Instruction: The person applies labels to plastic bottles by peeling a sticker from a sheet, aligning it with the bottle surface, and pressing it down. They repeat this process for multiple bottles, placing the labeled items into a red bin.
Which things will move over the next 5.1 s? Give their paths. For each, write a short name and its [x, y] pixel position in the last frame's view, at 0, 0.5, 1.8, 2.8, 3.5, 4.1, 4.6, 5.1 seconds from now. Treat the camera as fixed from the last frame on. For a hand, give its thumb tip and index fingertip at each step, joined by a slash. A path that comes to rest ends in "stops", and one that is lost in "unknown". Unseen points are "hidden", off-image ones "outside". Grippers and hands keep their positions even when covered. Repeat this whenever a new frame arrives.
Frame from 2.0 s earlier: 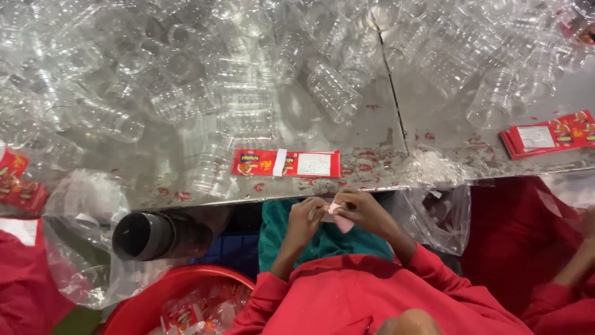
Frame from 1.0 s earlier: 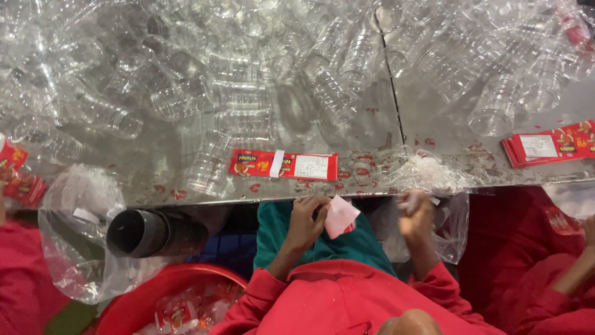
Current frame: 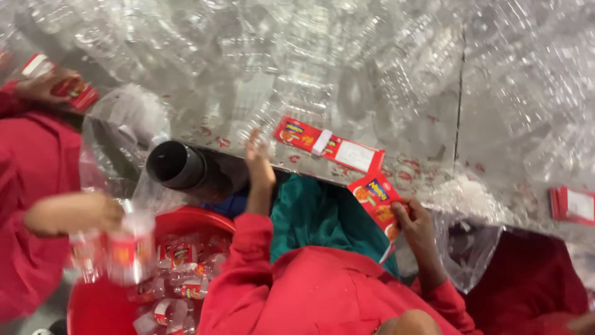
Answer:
clear plastic jar: [258, 126] [347, 226] [355, 232] [377, 180] [339, 193] hidden hidden hidden
red noodles label: [378, 203] [403, 210] [364, 239] [366, 184] [341, 192] hidden hidden hidden
red noodles label: hidden hidden hidden hidden hidden [331, 138] [331, 138] [409, 245]
left hand: [264, 140]/[253, 128] [346, 219]/[340, 202] [339, 235]/[338, 230] [347, 187]/[346, 190] [327, 182]/[321, 188] [348, 174]/[357, 154] [351, 151]/[353, 147] [388, 206]/[391, 204]
right hand: [395, 205]/[393, 204] [421, 207]/[420, 208] [382, 234]/[389, 233] [373, 204]/[428, 182] [370, 199]/[382, 191] [368, 206]/[368, 198] [365, 191]/[367, 182] [385, 176]/[384, 167]

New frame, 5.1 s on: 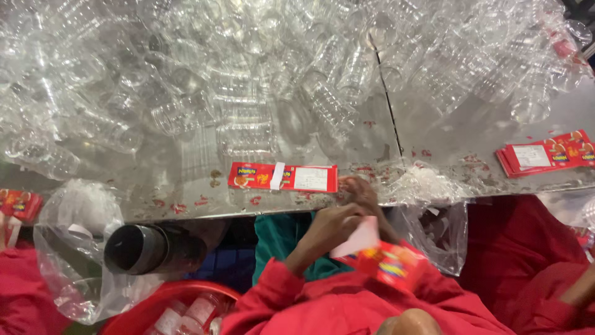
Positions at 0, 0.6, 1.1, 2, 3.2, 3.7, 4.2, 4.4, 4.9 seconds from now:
clear plastic jar: [245, 141] [245, 141] [245, 141] [245, 141] [245, 141] [245, 141] [316, 236] [317, 218] [334, 228]
red noodles label: [383, 256] [326, 240] [325, 216] [338, 235] [344, 226] [363, 212] [375, 212] [363, 254] [355, 252]
left hand: [358, 221]/[361, 217] [321, 220]/[321, 215] [300, 207]/[304, 200] [334, 221]/[333, 217] [330, 227]/[335, 224] [230, 124]/[215, 120] [329, 248]/[320, 232] [329, 240]/[315, 225] [334, 255]/[325, 251]
right hand: [350, 191]/[346, 183] [327, 225]/[326, 216] [358, 199]/[355, 193] [343, 217]/[347, 211] [406, 203]/[407, 190] [378, 207]/[377, 204] [394, 208]/[392, 207] [368, 246]/[367, 246] [363, 247]/[365, 243]

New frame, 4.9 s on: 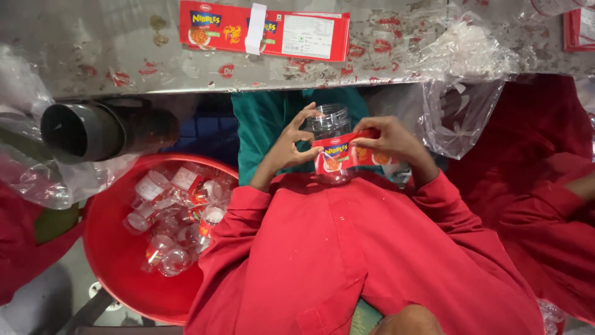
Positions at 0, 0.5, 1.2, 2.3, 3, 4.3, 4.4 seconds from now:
clear plastic jar: [332, 144] [336, 150] [329, 105] hidden hidden hidden hidden
red noodles label: [349, 154] [337, 151] [326, 101] hidden hidden hidden hidden
red noodles label: hidden hidden hidden [259, 39] [268, 45] [317, 129] [317, 121]
left hand: [322, 152]/[310, 147] [322, 155]/[302, 146] [307, 113]/[300, 117] [291, 81]/[293, 63] [297, 28]/[299, 24] [309, 121]/[311, 112] [299, 113]/[301, 107]
right hand: [355, 143]/[358, 137] [351, 130]/[352, 120] [326, 131]/[329, 120] [331, 121]/[332, 113] [322, 92]/[326, 76] [341, 99]/[337, 100] [369, 81]/[369, 76]

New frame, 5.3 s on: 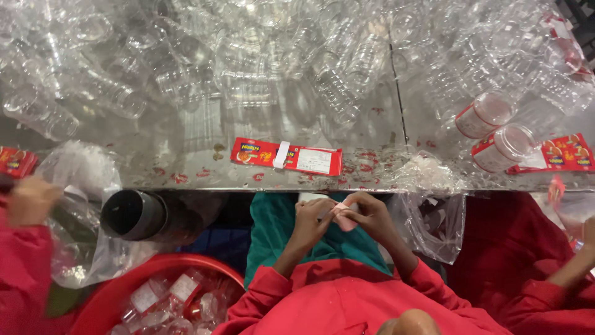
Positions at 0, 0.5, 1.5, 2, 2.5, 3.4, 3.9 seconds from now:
clear plastic jar: [337, 93] [337, 93] [337, 93] [355, 108] [333, 218] [350, 191] [348, 185]
red noodles label: [343, 217] [328, 220] [377, 193] [398, 194] [358, 225] [341, 195] [346, 183]
left hand: [335, 212]/[335, 206] [334, 210]/[335, 206] [369, 144]/[374, 141] [337, 100]/[332, 87] [329, 228]/[317, 221] [321, 205]/[318, 201] [334, 202]/[333, 200]
right hand: [345, 212]/[348, 207] [338, 210]/[339, 204] [388, 196]/[380, 193] [412, 194]/[407, 195] [368, 216]/[368, 216] [348, 208]/[369, 176] [347, 206]/[347, 200]

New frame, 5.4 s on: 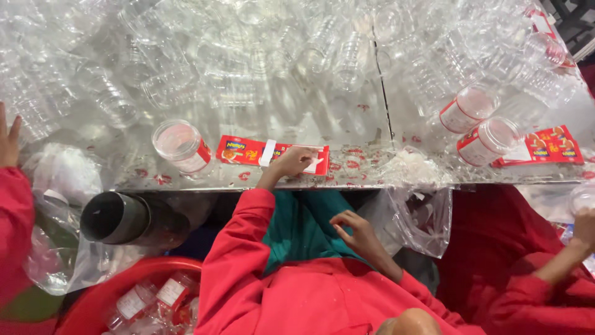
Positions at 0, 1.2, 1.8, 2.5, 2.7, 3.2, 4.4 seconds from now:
red noodles label: [273, 154] [345, 182] [324, 221] [329, 221] [332, 229] [303, 209] [331, 226]
left hand: [311, 161]/[314, 158] [336, 194]/[343, 183] [317, 220]/[315, 223] [320, 218]/[321, 211] [322, 218]/[325, 211] [271, 210]/[274, 206] [325, 222]/[330, 218]
right hand: [335, 226]/[333, 222] [311, 178]/[314, 166] [322, 219]/[320, 216] [327, 223]/[326, 211] [335, 215]/[332, 214] [332, 233]/[333, 219] [339, 220]/[339, 218]

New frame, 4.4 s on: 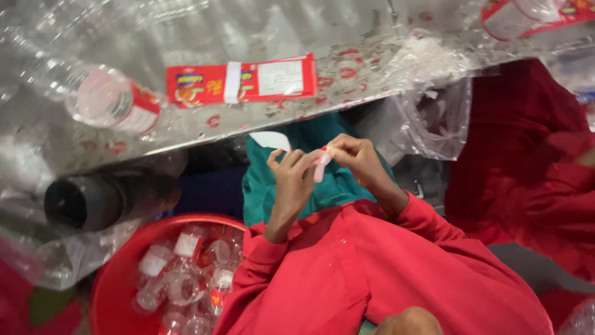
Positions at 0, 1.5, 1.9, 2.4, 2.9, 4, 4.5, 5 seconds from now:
clear plastic jar: [118, 101] [118, 101] [118, 101] [118, 101] [118, 101] [118, 101] [161, 89] [181, 266]
red noodles label: [139, 112] [139, 112] [139, 112] [139, 112] [139, 112] [139, 112] [165, 88] [189, 260]
clear plastic jar: hidden [125, 25] [293, 180] [307, 177] [312, 155] [180, 223] hidden hidden
red noodles label: [321, 163] [379, 141] [367, 162] [334, 175] [314, 145] [233, 170] hidden hidden
left hand: [314, 159]/[319, 152] [203, 29]/[199, 23] [303, 167]/[290, 156] [307, 184]/[300, 183] [296, 159]/[292, 157] [218, 154]/[202, 155] [157, 104]/[155, 104] [185, 274]/[181, 273]
right hand: [331, 151]/[331, 148] [400, 130]/[398, 128] [376, 145]/[376, 141] [346, 158]/[347, 151] [323, 159]/[330, 117] [319, 160]/[324, 148] [284, 168]/[281, 163] [284, 165]/[281, 160]

